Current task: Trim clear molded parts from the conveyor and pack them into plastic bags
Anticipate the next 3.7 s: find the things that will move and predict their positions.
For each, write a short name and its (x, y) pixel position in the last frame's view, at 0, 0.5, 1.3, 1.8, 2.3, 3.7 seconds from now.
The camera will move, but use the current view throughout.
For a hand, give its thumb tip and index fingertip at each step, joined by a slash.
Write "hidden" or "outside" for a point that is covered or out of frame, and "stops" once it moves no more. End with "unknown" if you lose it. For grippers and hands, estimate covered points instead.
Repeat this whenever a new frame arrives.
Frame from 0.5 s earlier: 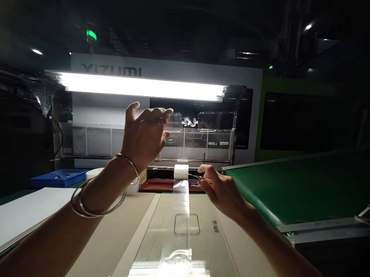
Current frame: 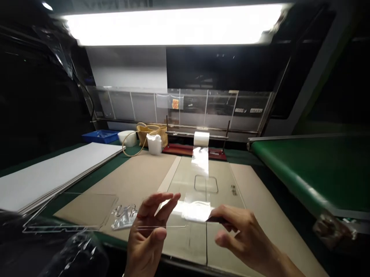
trimming knife with pale handle: (223, 221) (211, 231) (216, 234) (217, 225) (217, 230) (219, 234)
clear molded plate: (162, 214) (152, 256) (157, 254) (162, 249) (165, 255) (169, 254)
clear molded plate: (74, 212) (79, 231) (89, 264) (100, 243) (105, 237) (122, 218)
curvy clear plastic sprue: (124, 212) outside (116, 267) (126, 244) (128, 248) (141, 231)
left hand: (162, 226)/(160, 197) outside/(150, 239) (165, 275)/(155, 234) (161, 273)/(158, 229) outside/(162, 232) outside/(169, 228)
right hand: (216, 238)/(210, 224) (181, 270)/(210, 251) (180, 266)/(214, 254) (190, 269)/(219, 245) (190, 274)/(218, 249) outside/(218, 254)

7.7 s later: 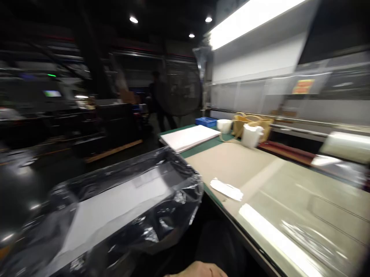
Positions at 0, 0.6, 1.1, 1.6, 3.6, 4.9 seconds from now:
clear molded plate: hidden hidden outside outside (305, 256) outside

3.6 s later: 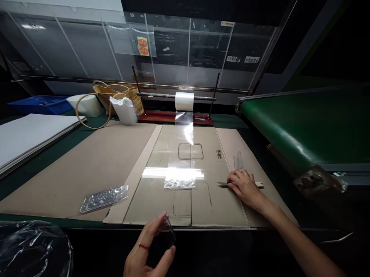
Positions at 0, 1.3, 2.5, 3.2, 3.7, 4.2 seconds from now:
trimming knife with pale handle: (242, 185) (211, 227) (207, 243) (208, 252) (209, 265) (240, 213)
clear molded plate: (170, 232) (175, 261) (179, 276) (176, 267) (174, 260) (211, 203)
left hand: (172, 244)/(166, 215) (172, 273)/(174, 236) outside/(172, 258) unknown
right hand: (230, 184)/(229, 186) outside/(198, 249) outside/(197, 269) outside outside/(181, 241) (219, 215)/(214, 196)

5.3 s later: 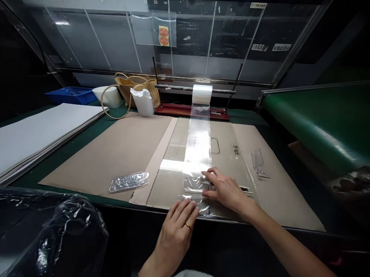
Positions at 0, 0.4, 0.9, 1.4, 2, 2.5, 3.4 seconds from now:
trimming knife with pale handle: (231, 189) (249, 192) (229, 192) (244, 205) (196, 191) (230, 203) (233, 181)
clear molded plate: (197, 183) (196, 184) (196, 184) (183, 182) (168, 180) (194, 193) (199, 169)
film-covered clear plate: (195, 205) (196, 204) (193, 206) (139, 178) (127, 183) (127, 182) (132, 179)
left hand: (190, 220)/(202, 210) (189, 216)/(201, 205) (191, 217)/(203, 208) (131, 191)/(138, 183) (139, 201)/(147, 194) (121, 192)/(127, 184) (187, 173)/(188, 174)
right hand: (206, 190)/(203, 177) (233, 187)/(226, 187) (209, 195)/(207, 199) (234, 207)/(229, 199) (186, 192)/(181, 195) (216, 199)/(211, 204) (219, 177)/(215, 179)

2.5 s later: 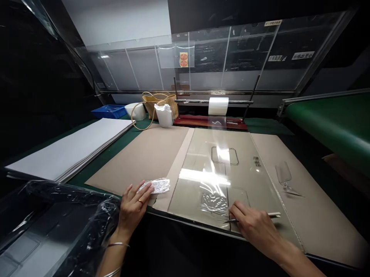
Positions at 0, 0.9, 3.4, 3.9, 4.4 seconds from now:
trimming knife with pale handle: (254, 218) (256, 194) outside hidden outside
clear molded plate: (214, 202) (218, 179) (227, 179) stops
clear molded plate: (283, 172) (283, 172) hidden hidden (241, 242)
curvy clear plastic sprue: (291, 191) (291, 191) outside hidden hidden
left hand: (148, 195)/(154, 188) (207, 182)/(208, 183) unknown
right hand: (238, 212)/(233, 216) (241, 189)/(237, 190) outside/(347, 245) unknown

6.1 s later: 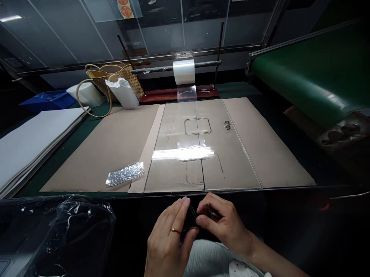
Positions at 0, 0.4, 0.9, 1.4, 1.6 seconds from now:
trimming knife with pale handle: (213, 213) (227, 212) (253, 191) (239, 173) (223, 172)
clear molded plate: (191, 152) (191, 152) (194, 151) (188, 179) (183, 189)
clear molded plate: (193, 215) (184, 211) (223, 180) (213, 166) (196, 171)
left hand: (190, 225)/(191, 203) (177, 222)/(177, 194) (191, 160)/(193, 156) (183, 188)/(192, 180) (184, 199)/(192, 190)
right hand: (196, 220)/(199, 218) (215, 213)/(210, 209) (230, 197)/(225, 179) (222, 177)/(218, 161) (203, 176)/(198, 164)

